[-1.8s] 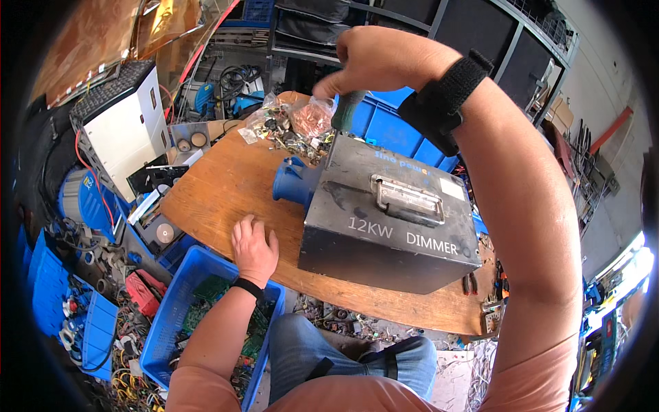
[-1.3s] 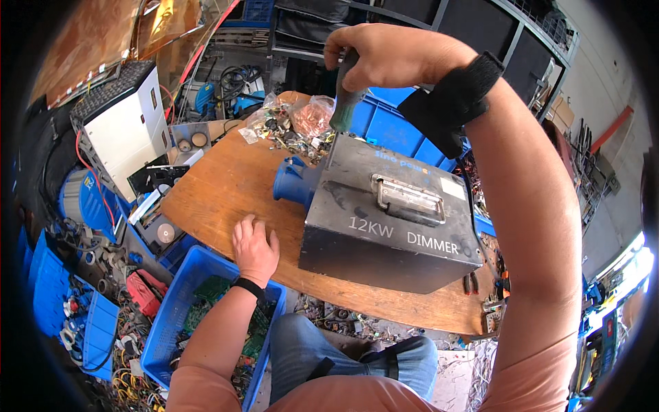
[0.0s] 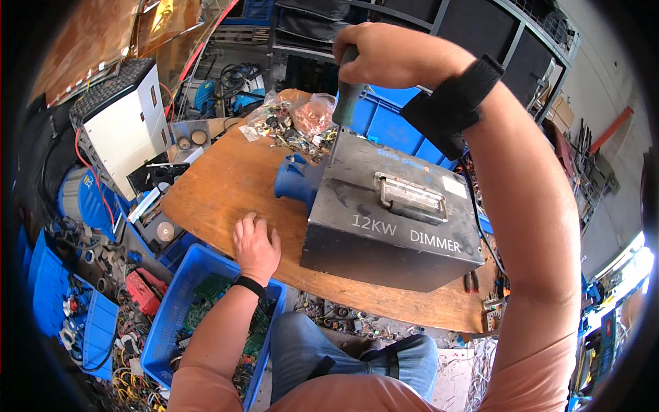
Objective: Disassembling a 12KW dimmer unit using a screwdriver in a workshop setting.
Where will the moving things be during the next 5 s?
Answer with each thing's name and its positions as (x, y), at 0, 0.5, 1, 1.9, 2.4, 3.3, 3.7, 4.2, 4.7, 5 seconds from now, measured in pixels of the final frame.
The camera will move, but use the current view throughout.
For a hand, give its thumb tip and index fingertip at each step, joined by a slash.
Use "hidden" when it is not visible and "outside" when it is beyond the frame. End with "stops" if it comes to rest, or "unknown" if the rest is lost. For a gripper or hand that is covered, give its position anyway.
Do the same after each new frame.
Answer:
green-handled screwdriver: (346, 101) (344, 105) (351, 104) (350, 103) (347, 103) (358, 105) (356, 103) (354, 114) (407, 77) (508, 249)
right hand: (336, 89)/(351, 50) (335, 81)/(351, 57) (340, 71)/(352, 57) (343, 65)/(358, 54) (334, 74)/(350, 57) (359, 82)/(363, 51) (351, 82)/(365, 64) (351, 97)/(360, 69) (433, 85)/(422, 57) (515, 274)/(534, 253)

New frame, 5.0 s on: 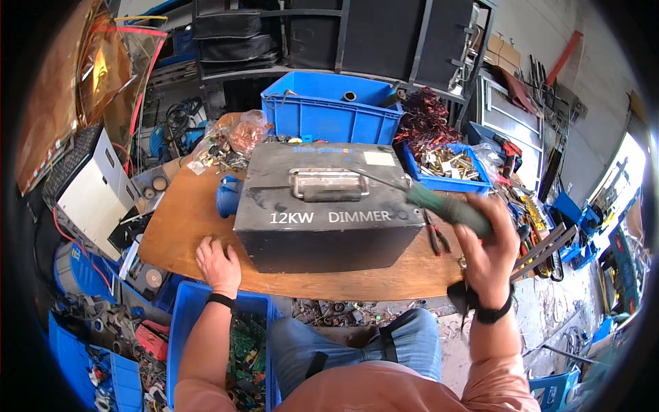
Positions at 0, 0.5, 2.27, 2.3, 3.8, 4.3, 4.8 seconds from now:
green-handled screwdriver: (438, 203) (428, 252) (431, 277) (430, 277) (273, 100) stops
left hand: (228, 248)/(218, 243) (196, 207)/(191, 206) (331, 147)/(318, 132) (322, 131)/(310, 108) (227, 254)/(216, 248) stops
right hand: (457, 227)/(471, 199) (433, 280)/(446, 259) (443, 299)/(445, 284) (442, 300)/(445, 284) (270, 79)/(289, 70) stops

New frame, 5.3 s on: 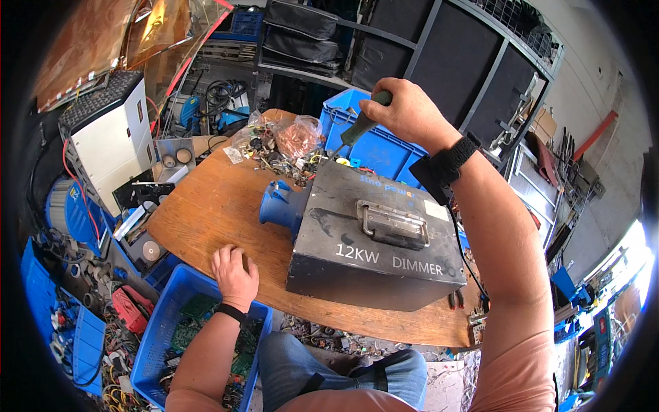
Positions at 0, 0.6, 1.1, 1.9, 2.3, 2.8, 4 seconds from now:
green-handled screwdriver: (360, 125) (349, 122) (349, 119) (332, 117) (337, 118) (338, 120) (344, 121)
right hand: (365, 106)/(378, 101) (353, 100)/(362, 94) (354, 104)/(354, 94) (325, 99)/(331, 88) (325, 93)/(341, 87) (327, 96)/(340, 80) (343, 101)/(348, 75)

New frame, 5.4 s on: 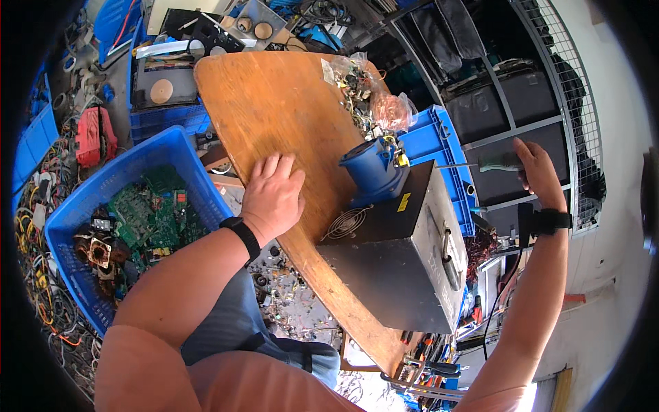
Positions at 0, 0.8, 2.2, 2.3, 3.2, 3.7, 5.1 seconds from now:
green-handled screwdriver: (492, 163) (489, 158) (504, 234) (502, 234) (517, 214) (533, 227) (520, 216)
left hand: (297, 192)/(296, 181) (295, 193)/(294, 180) (284, 188)/(286, 170) unknown
right hand: (512, 151)/(514, 151) (514, 137)/(514, 147) (529, 229)/(530, 217) (528, 228)/(527, 216) (548, 165)/(542, 210) (563, 208)/(548, 206) (555, 186)/(536, 192)

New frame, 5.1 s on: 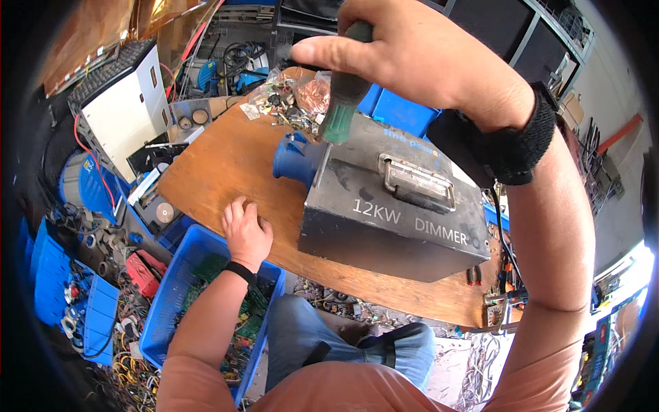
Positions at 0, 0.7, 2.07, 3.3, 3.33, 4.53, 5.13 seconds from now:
green-handled screwdriver: (343, 106) (347, 121) (342, 120) (367, 117) (361, 116) (339, 119) (331, 127)
right hand: (313, 44)/(364, 58) (345, 68)/(345, 61) (350, 73)/(355, 99) (377, 80)/(374, 57) (361, 77)/(363, 56) (373, 72)/(373, 69) (316, 64)/(333, 53)

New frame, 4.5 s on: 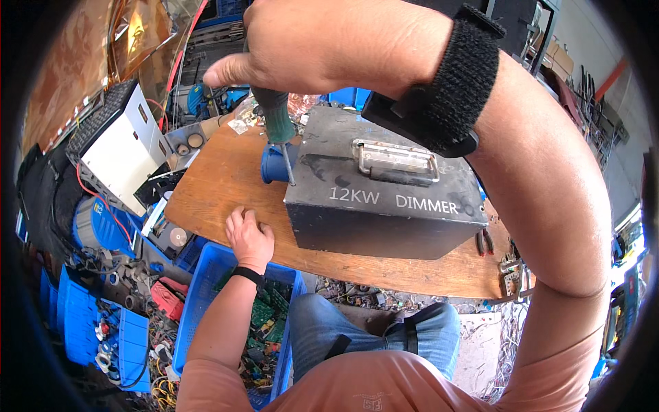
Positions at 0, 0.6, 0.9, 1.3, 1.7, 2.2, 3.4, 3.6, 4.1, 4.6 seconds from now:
green-handled screwdriver: (277, 119) (283, 127) (289, 128) (290, 136) (300, 134) (292, 128) (293, 130) (281, 128) (287, 130) (289, 129)
left hand: (262, 225)/(254, 215) (262, 219)/(252, 212) (253, 194)/(249, 191) (283, 183)/(282, 178) (288, 183)/(285, 181) (287, 183)/(282, 181) (303, 181)/(296, 178) stops
right hand: (292, 70)/(299, 66) (252, 77)/(273, 61) (256, 76)/(273, 63) (264, 70)/(284, 60) (275, 66)/(292, 54) (256, 85)/(273, 57) (271, 82)/(283, 57) (253, 87)/(268, 68) (270, 91)/(275, 55) (252, 84)/(285, 51)

